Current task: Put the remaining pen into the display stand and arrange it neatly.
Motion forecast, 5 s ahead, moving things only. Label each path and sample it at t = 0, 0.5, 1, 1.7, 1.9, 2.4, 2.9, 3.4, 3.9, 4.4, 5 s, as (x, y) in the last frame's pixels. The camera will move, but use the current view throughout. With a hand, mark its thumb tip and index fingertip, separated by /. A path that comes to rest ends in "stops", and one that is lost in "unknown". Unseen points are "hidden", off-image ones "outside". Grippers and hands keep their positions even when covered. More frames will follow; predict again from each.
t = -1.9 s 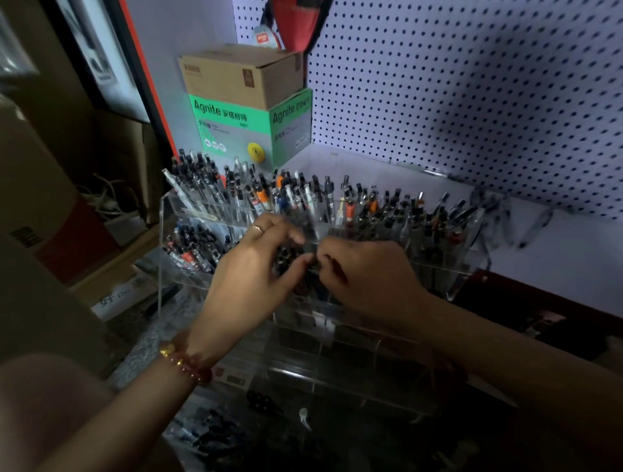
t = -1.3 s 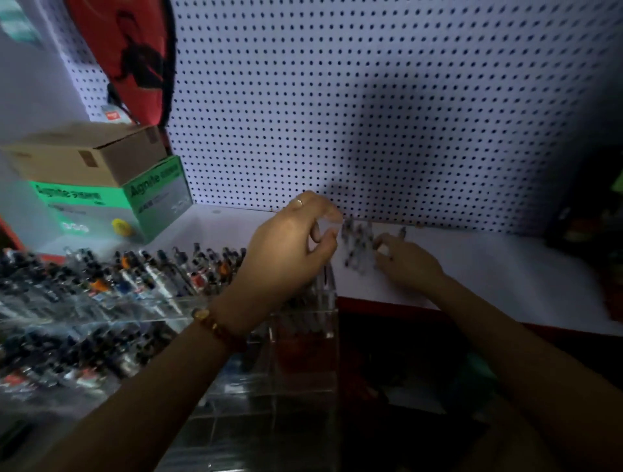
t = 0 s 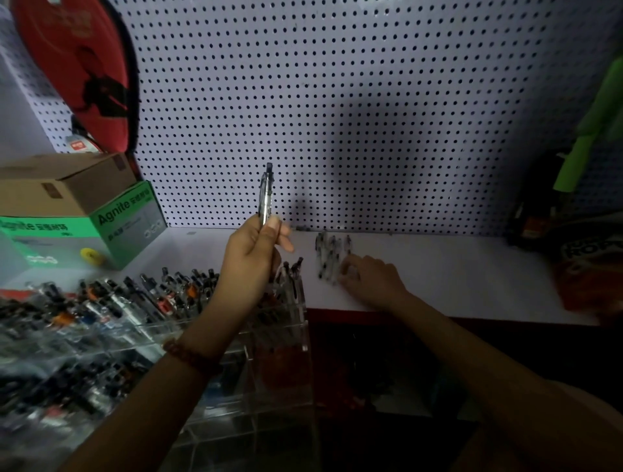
clear pen with black clicker: (266, 205) (254, 200) (123, 240) (109, 361) (129, 379) (137, 389) hidden hidden hidden hidden hidden
clear pen with black top: (345, 255) (333, 196) (154, 232) (131, 353) (147, 372) (153, 382) hidden hidden hidden hidden hidden
clear pen with red label: hidden hidden hidden hidden hidden hidden hidden hidden (329, 251) (344, 258) (253, 204)
clear pen with red and blue label: hidden hidden hidden hidden hidden hidden hidden hidden (316, 251) (316, 251) (335, 245)
left hand: (270, 214)/(287, 231) (262, 214)/(285, 222) (153, 251)/(169, 276) (87, 380)/(89, 368) (102, 399)/(105, 372) (124, 395)/(125, 377) (132, 384)/(120, 375) (171, 284)/(179, 287) (289, 253)/(293, 258) (296, 250)/(300, 254) (275, 216)/(288, 209)
right hand: (343, 272)/(345, 269) (334, 232)/(334, 233) (180, 279)/(195, 259) (108, 351)/(127, 359) (116, 381)/(137, 365) (125, 396)/(141, 376) (123, 394)/(138, 377) (268, 217)/(257, 233) (323, 269)/(330, 258) (339, 272)/(354, 276) (315, 230)/(311, 250)

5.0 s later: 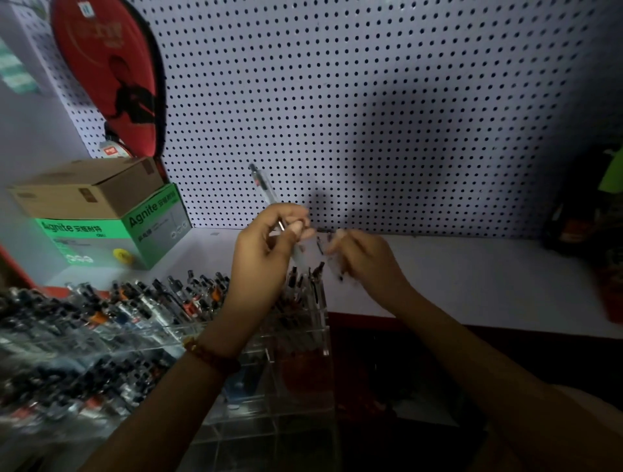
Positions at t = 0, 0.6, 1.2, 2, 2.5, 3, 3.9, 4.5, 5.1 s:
clear pen with red label: (275, 210) (262, 218) (192, 235) (121, 321) (130, 338) (153, 363) (173, 387) hidden hidden
clear pen with red and blue label: (357, 250) (371, 244) (223, 239) (124, 322) (131, 338) (155, 363) (177, 387) hidden hidden
left hand: (297, 222)/(311, 215) (268, 225)/(292, 225) (202, 245)/(198, 212) (131, 344)/(135, 313) (118, 380)/(122, 357) (161, 402)/(158, 375) (160, 390)/(173, 380) (149, 373)/(163, 354) (148, 379)/(164, 370)
right hand: (337, 234)/(333, 255) (371, 255)/(377, 273) (216, 290)/(216, 278) (100, 302)/(122, 305) (112, 333)/(126, 312) (140, 364)/(151, 344) (146, 415)/(174, 394) (150, 378)/(161, 366) (152, 377)/(167, 365)

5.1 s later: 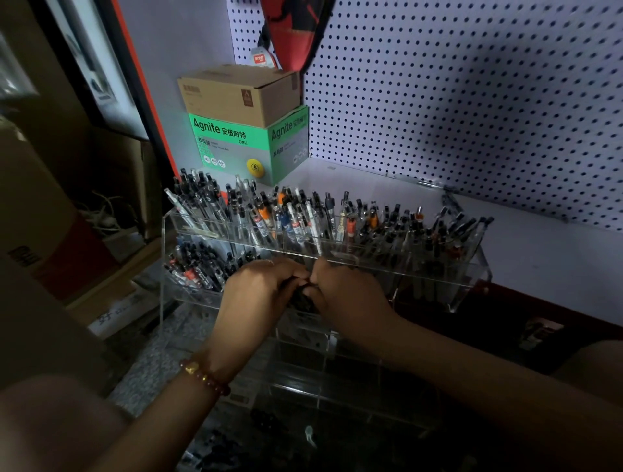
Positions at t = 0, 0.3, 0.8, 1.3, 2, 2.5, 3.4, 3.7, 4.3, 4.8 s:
pair of clear pens with black tops: (452, 203) (452, 203) (456, 207) (460, 211) (491, 145) (413, 134) (354, 241) (340, 268) (324, 276) (324, 274)
left hand: (303, 279)/(310, 277) (302, 282)/(310, 271) (340, 219)/(345, 204) (467, 159)/(465, 157) (454, 145)/(463, 143) (443, 131)/(448, 139) (310, 287)/(322, 265) (305, 293)/(323, 280) (300, 297)/(304, 269) (316, 298)/(312, 269)
right hand: (300, 279)/(310, 273) (302, 281)/(309, 268) (437, 164)/(425, 171) (457, 229)/(465, 213) (485, 162)/(496, 154) (425, 170)/(428, 178) (363, 216)/(355, 219) (338, 252)/(340, 251) (319, 273)/(329, 277) (320, 271)/(322, 265)

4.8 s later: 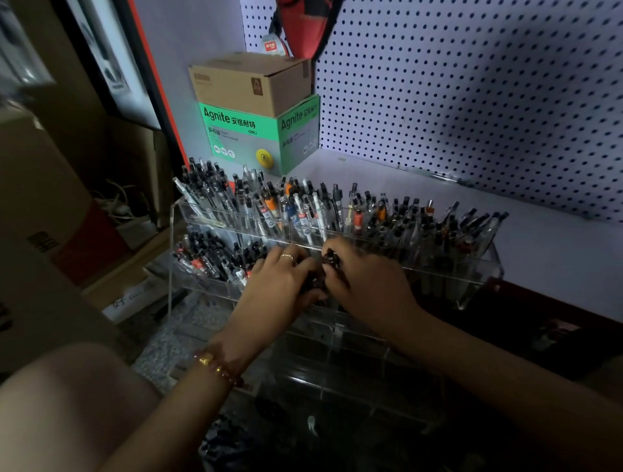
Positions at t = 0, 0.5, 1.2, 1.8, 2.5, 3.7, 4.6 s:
pair of clear pens with black tops: (330, 267) (327, 271) (320, 279) (318, 281) hidden hidden hidden
left hand: (322, 290)/(318, 261) (305, 275)/(321, 266) (310, 275)/(309, 248) (303, 297)/(308, 250) (304, 279)/(298, 248) (305, 277)/(309, 254) (364, 164)/(367, 165)
right hand: (326, 264)/(328, 257) (321, 263)/(321, 254) (322, 283)/(316, 258) (313, 287)/(308, 248) (331, 274)/(333, 279) (315, 262)/(321, 263) (420, 144)/(428, 167)

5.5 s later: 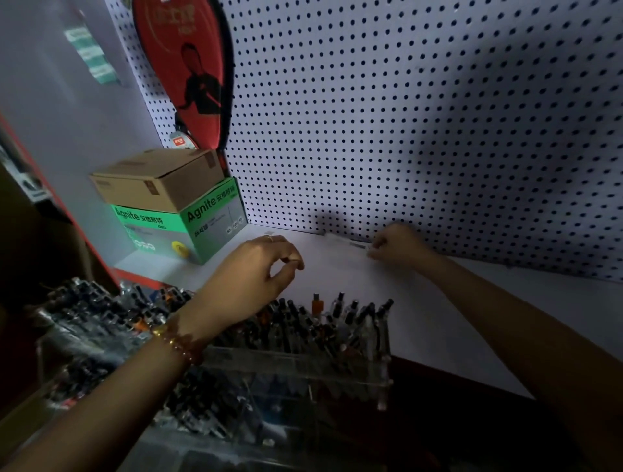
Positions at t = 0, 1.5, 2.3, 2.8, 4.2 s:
clear pen with shiny clip: (352, 242) (200, 409) (211, 406) hidden hidden
left hand: (295, 261)/(303, 266) (184, 434)/(173, 377) (201, 437)/(160, 389) (205, 446)/(177, 388) (206, 441)/(186, 374)
right hand: (370, 251)/(385, 257) (192, 380)/(211, 384) (201, 392)/(228, 418) (210, 393)/(233, 426) (193, 429)/(239, 423)

